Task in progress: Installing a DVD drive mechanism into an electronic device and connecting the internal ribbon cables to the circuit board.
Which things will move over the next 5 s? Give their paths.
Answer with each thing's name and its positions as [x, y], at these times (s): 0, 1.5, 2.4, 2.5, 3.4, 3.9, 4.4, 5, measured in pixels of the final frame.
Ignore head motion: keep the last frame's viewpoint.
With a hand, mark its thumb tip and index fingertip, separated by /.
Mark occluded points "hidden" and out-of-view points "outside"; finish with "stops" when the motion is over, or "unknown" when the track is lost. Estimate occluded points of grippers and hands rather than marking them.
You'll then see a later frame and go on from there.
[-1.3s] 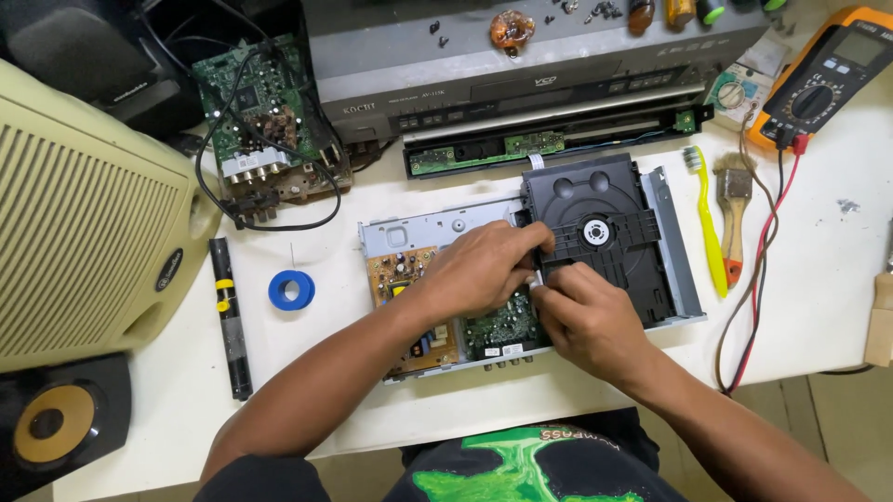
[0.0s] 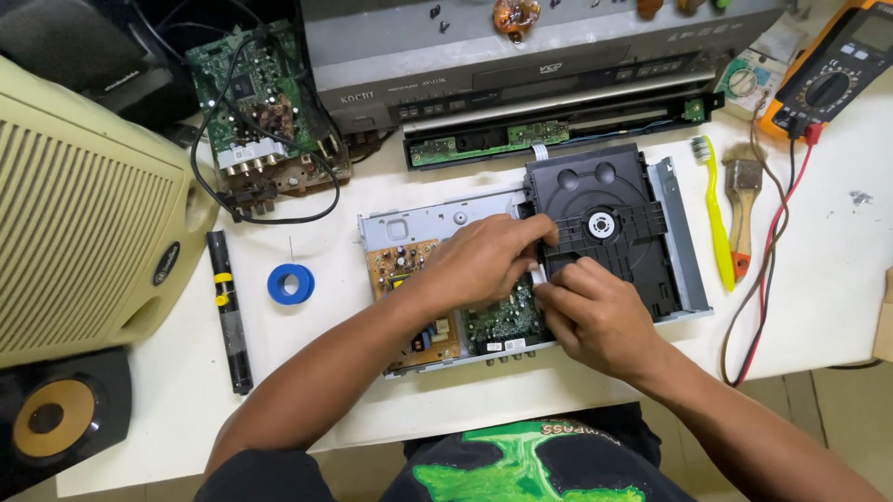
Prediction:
left hand: [526, 256]/[552, 239] [509, 241]/[514, 227] [507, 228]/[522, 200] [504, 230]/[522, 207] [479, 201]/[501, 203] [501, 230]/[531, 240] [524, 242]/[525, 248] [522, 244]/[529, 244]
right hand: [544, 298]/[537, 290] [542, 244]/[535, 245] [561, 225]/[546, 217] [565, 223]/[551, 215] [607, 228]/[596, 223] [603, 229]/[592, 224] [597, 234]/[589, 230] [581, 245]/[572, 245]

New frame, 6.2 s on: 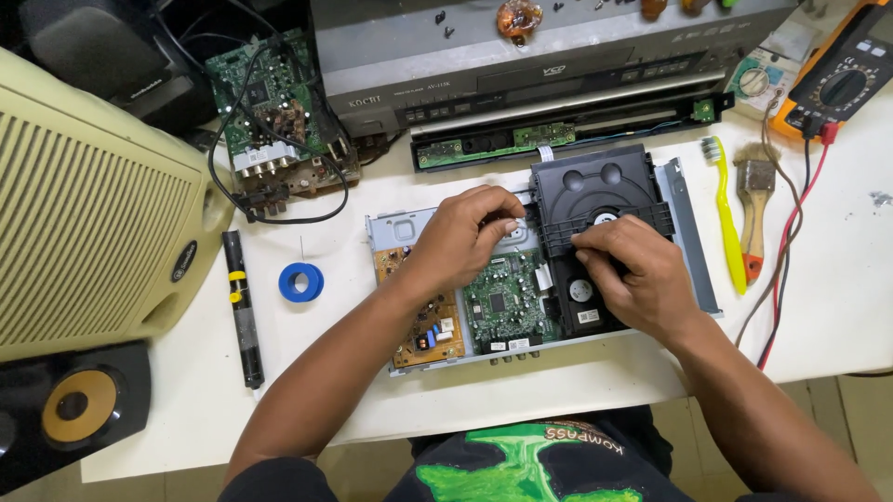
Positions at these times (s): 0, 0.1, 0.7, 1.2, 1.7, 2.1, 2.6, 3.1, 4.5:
left hand: [511, 220]/[519, 217] [514, 223]/[521, 219] [523, 251]/[531, 256] [527, 252]/[541, 257] [524, 246]/[540, 253] [523, 239]/[547, 245] [527, 246]/[544, 248] [523, 245]/[548, 242] [508, 225]/[531, 206]
right hand: [581, 246]/[571, 245] [581, 247]/[571, 245] [577, 248]/[571, 244] [578, 246]/[570, 243] [577, 246]/[570, 241] [577, 247]/[570, 244] [572, 257]/[565, 252] [534, 301]/[542, 266] [518, 252]/[518, 260]

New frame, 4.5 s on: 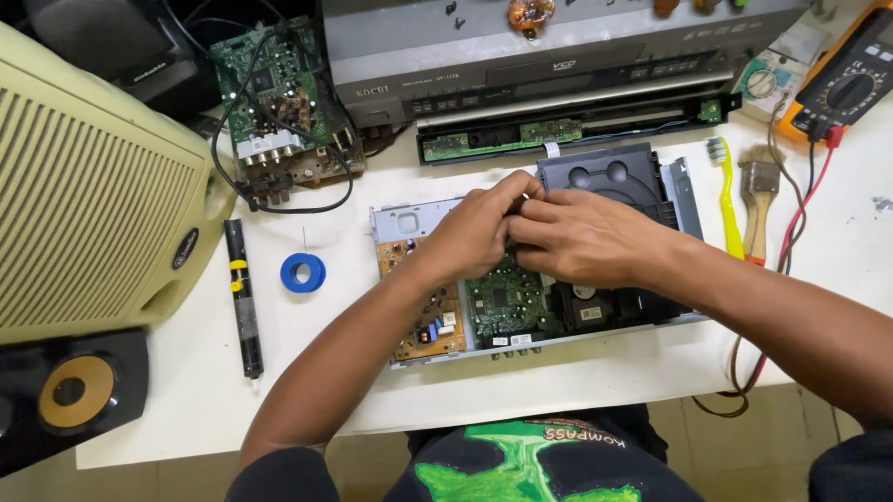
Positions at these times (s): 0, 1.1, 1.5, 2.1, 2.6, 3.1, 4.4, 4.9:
left hand: [515, 219]/[539, 200] [531, 236]/[538, 174] [527, 238]/[536, 177] [521, 235]/[527, 179] [520, 246]/[535, 205] [510, 245]/[535, 220] [540, 241]/[547, 247] [537, 232]/[554, 246]
right hand: [524, 246]/[524, 255] [546, 224]/[537, 218] [540, 226]/[535, 222] [538, 226]/[539, 224] [546, 240]/[544, 236] [551, 254]/[546, 241] [575, 272]/[565, 267] [575, 276]/[563, 266]

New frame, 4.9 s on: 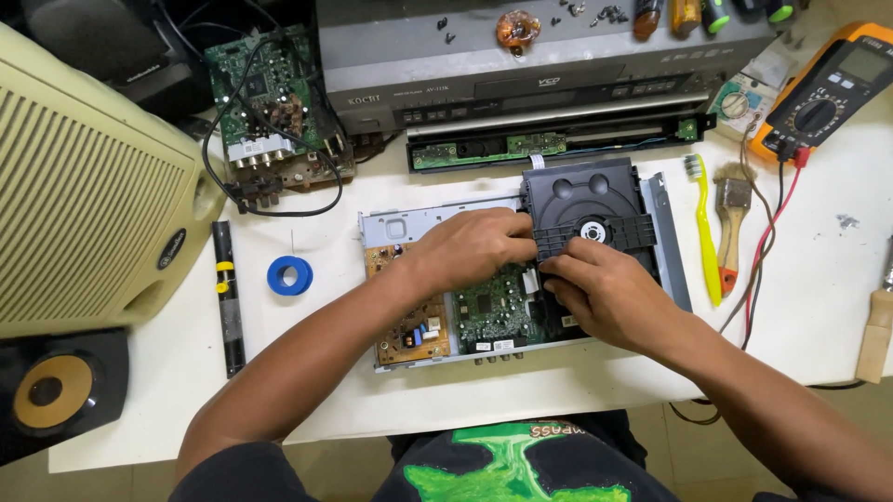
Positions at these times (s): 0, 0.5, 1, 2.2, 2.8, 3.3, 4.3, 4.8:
right hand: [552, 284]/[541, 274] [552, 284]/[543, 274] [534, 300]/[530, 281] [528, 309]/[527, 277] [526, 308]/[524, 275] [527, 308]/[525, 271] [532, 293]/[528, 271] [547, 274]/[539, 266]

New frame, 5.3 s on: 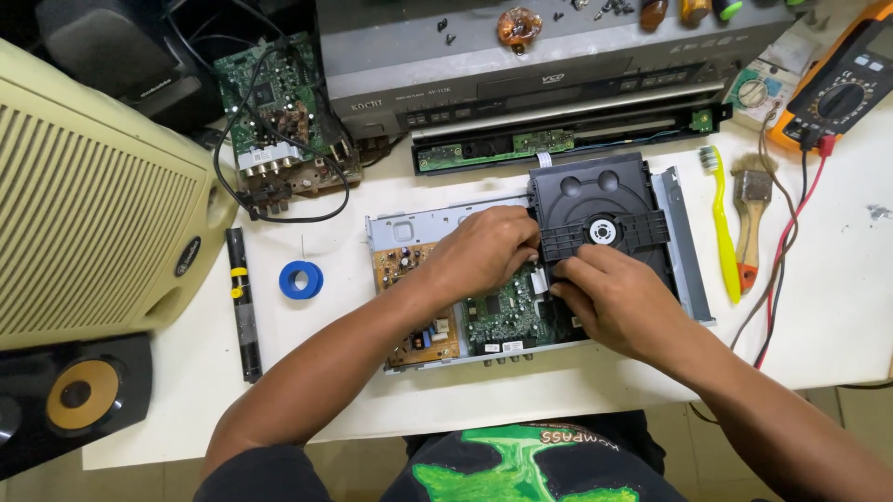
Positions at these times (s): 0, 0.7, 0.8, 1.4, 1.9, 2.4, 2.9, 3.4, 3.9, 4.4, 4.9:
left hand: [528, 252]/[530, 250] [523, 238]/[533, 239] [525, 241]/[530, 237] [530, 247]/[528, 240] [527, 249]/[528, 240] [519, 251]/[530, 234] [522, 253]/[531, 229] stops
right hand: [561, 287]/[557, 278] [542, 291]/[539, 272] [541, 292]/[538, 272] [545, 288]/[536, 271] [546, 285]/[535, 273] [547, 288]/[539, 277] [546, 286]/[536, 273] [549, 285]/[534, 271] [552, 285]/[531, 270] [564, 284]/[556, 276] [538, 289]/[532, 274]

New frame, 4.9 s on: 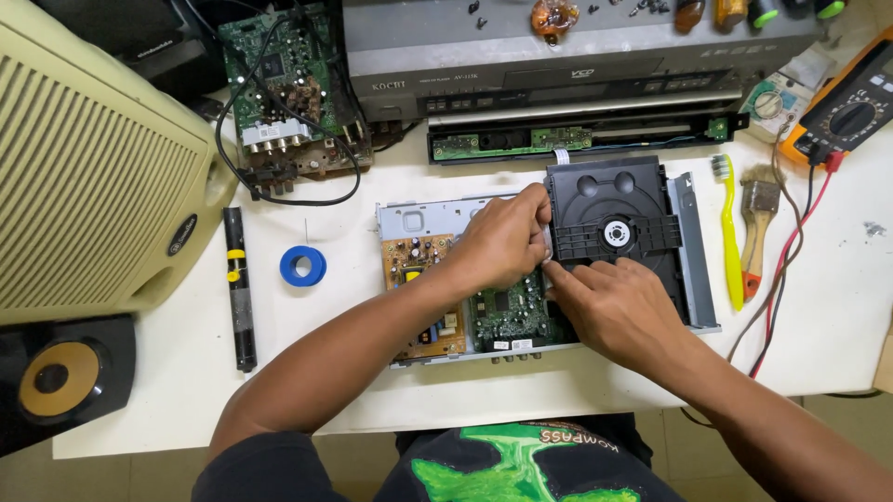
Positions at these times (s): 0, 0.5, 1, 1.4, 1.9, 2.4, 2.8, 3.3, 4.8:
narrow white ribbon cable: [547, 244] [548, 245] [547, 239] [545, 242] [544, 240] [544, 227] [545, 229] [545, 245] [551, 267]
left hand: [541, 250]/[547, 224] [538, 251]/[548, 229] [537, 237]/[542, 216] [539, 239]/[546, 223] [539, 237]/[549, 219] [544, 241]/[550, 205] [547, 242]/[550, 209] [546, 243]/[549, 232] [543, 251]/[539, 253]
right hand: [553, 287]/[546, 271] [559, 288]/[543, 266] [568, 287]/[559, 269] [550, 290]/[545, 266] [551, 292]/[545, 265] [572, 290]/[564, 273] [567, 290]/[560, 273] [550, 299]/[549, 281] [556, 304]/[553, 282]

